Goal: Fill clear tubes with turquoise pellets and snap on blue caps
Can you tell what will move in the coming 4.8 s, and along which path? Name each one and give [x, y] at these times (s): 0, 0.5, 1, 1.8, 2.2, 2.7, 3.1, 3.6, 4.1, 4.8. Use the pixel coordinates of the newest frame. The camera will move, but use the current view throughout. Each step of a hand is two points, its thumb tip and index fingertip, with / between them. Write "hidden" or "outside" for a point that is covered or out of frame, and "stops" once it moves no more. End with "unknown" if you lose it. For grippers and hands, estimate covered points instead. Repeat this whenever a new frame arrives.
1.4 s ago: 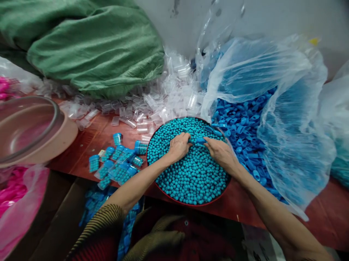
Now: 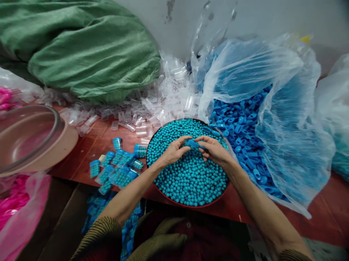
clear plastic tube: [188, 145] [186, 146] [184, 149] [190, 154] [186, 156] hidden hidden hidden hidden hidden
blue cap: [194, 144] [189, 144] [186, 146] [190, 146] [186, 149] hidden hidden hidden hidden hidden
left hand: [190, 148]/[192, 138] [191, 150]/[192, 139] [191, 149]/[189, 144] [192, 150]/[193, 142] [188, 153]/[189, 147] [136, 148]/[135, 142] [185, 139]/[186, 133] [189, 140]/[188, 136] [188, 140]/[189, 137] [185, 145]/[187, 141]
right hand: [196, 144]/[193, 142] [193, 145]/[192, 146] [193, 152]/[186, 148] [183, 160]/[189, 140] [181, 163]/[185, 145] [214, 135]/[210, 133] [211, 145]/[208, 140] [212, 147]/[211, 141] [201, 140]/[198, 135] [201, 145]/[197, 142]

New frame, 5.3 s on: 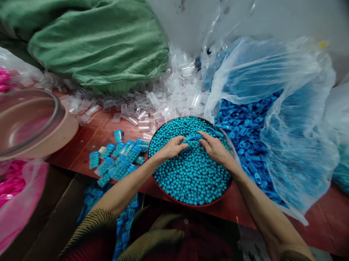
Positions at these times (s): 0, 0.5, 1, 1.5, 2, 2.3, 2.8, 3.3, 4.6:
clear plastic tube: [185, 141] [186, 141] [188, 143] [186, 145] [191, 150] [190, 149] [192, 153] [186, 158] hidden
blue cap: [196, 137] [195, 143] [194, 140] [188, 142] [193, 147] [190, 142] [192, 145] [185, 148] hidden
left hand: [189, 145]/[188, 145] [188, 145]/[189, 142] [189, 146]/[189, 140] [191, 146]/[191, 138] [193, 151]/[194, 143] [192, 148]/[193, 135] [194, 148]/[195, 143] [190, 149]/[190, 147] [143, 137]/[143, 137]
right hand: [199, 140]/[194, 135] [197, 139]/[192, 138] [198, 141]/[193, 138] [192, 146]/[187, 143] [198, 147]/[195, 137] [186, 159]/[190, 136] [181, 160]/[192, 139] [178, 165]/[185, 143] [205, 139]/[206, 141]

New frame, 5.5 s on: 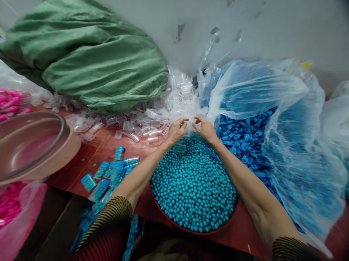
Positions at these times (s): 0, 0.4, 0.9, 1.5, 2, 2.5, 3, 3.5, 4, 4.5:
bunch of clear plastic tubes: [189, 129] [189, 146] [190, 144] [190, 144] [190, 144] [190, 144] [190, 144] [190, 144] hidden hidden
clear plastic tube: hidden hidden hidden [182, 163] [192, 160] [189, 161] [186, 162] [186, 162] [187, 163] [190, 157]
left hand: [185, 125]/[188, 121] [176, 130]/[180, 125] [183, 162]/[183, 152] [178, 166]/[181, 159] [193, 160]/[194, 158] [184, 170]/[186, 162] [185, 171]/[187, 158] [182, 169]/[184, 157] [183, 170]/[187, 158] [188, 172]/[191, 156]
right hand: [192, 126]/[192, 119] [200, 122]/[196, 122] [194, 157]/[192, 148] [200, 172]/[194, 172] [196, 166]/[193, 165] [184, 149]/[180, 145] [191, 161]/[183, 159] [187, 155]/[181, 149] [198, 155]/[197, 150] [195, 154]/[191, 150]

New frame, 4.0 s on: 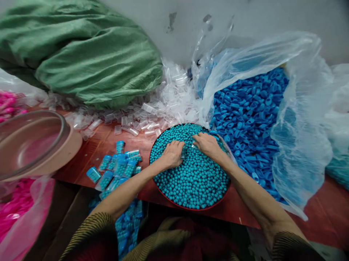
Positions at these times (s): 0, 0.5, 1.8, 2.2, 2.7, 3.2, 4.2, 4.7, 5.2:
clear plastic tube: [184, 151] [187, 145] [178, 155] [182, 152] [181, 151] [182, 152] [184, 154] [186, 156] [187, 158]
blue cap: hidden hidden hidden hidden hidden [207, 135] [196, 151] [189, 153] [190, 155]
left hand: [181, 158]/[184, 146] [185, 159]/[188, 145] [177, 164]/[178, 144] [184, 161]/[183, 142] [191, 158]/[189, 141] [189, 161]/[186, 144] [185, 156]/[185, 153] [191, 161]/[190, 146] [193, 159]/[191, 152]
right hand: [195, 143]/[193, 139] [192, 142]/[188, 139] [191, 156]/[190, 145] [198, 138]/[195, 138] [190, 138]/[186, 137] [202, 141]/[200, 136] [199, 154]/[194, 149] [194, 155]/[190, 154] [197, 161]/[193, 154]

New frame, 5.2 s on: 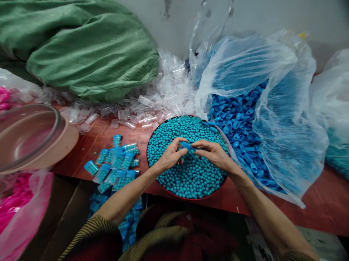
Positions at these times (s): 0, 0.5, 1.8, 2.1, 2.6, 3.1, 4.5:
clear plastic tube: [184, 149] [185, 152] [140, 158] stops
blue cap: [187, 146] [185, 145] [144, 153] stops
clear plastic tube: hidden hidden [181, 143] [183, 146] [184, 144] [184, 145] [188, 150]
blue cap: hidden hidden [208, 129] [201, 128] [195, 138] [190, 143] [188, 143]
right hand: [194, 151]/[189, 145] [180, 164]/[185, 138] [206, 133]/[205, 132] [198, 132]/[201, 128] [198, 141]/[193, 136] [194, 145]/[189, 143] [180, 159]/[188, 134]

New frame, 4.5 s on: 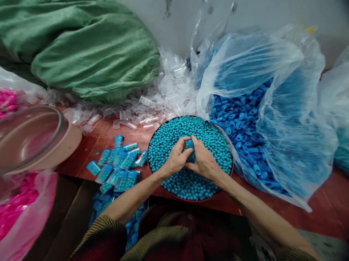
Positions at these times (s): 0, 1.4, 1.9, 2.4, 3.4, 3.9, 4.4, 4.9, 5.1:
clear plastic tube: [189, 151] [143, 140] stops
blue cap: [189, 144] [147, 136] stops
blue cap: hidden hidden hidden [210, 128] [204, 133] [191, 142] [188, 141] stops
left hand: [193, 149]/[194, 140] [183, 145]/[182, 140] [187, 147]/[187, 141] [187, 147]/[189, 143] [188, 148]/[189, 144] [186, 147]/[188, 143] [187, 146]/[189, 142] [188, 144]/[189, 138] [186, 144]/[189, 138]
right hand: [182, 160]/[190, 135] [192, 127]/[187, 121] [216, 127]/[214, 124] [213, 128]/[209, 127] [201, 135]/[200, 132] [197, 144]/[190, 142] [190, 143]/[184, 136] [192, 139]/[187, 134] [191, 145]/[181, 139]

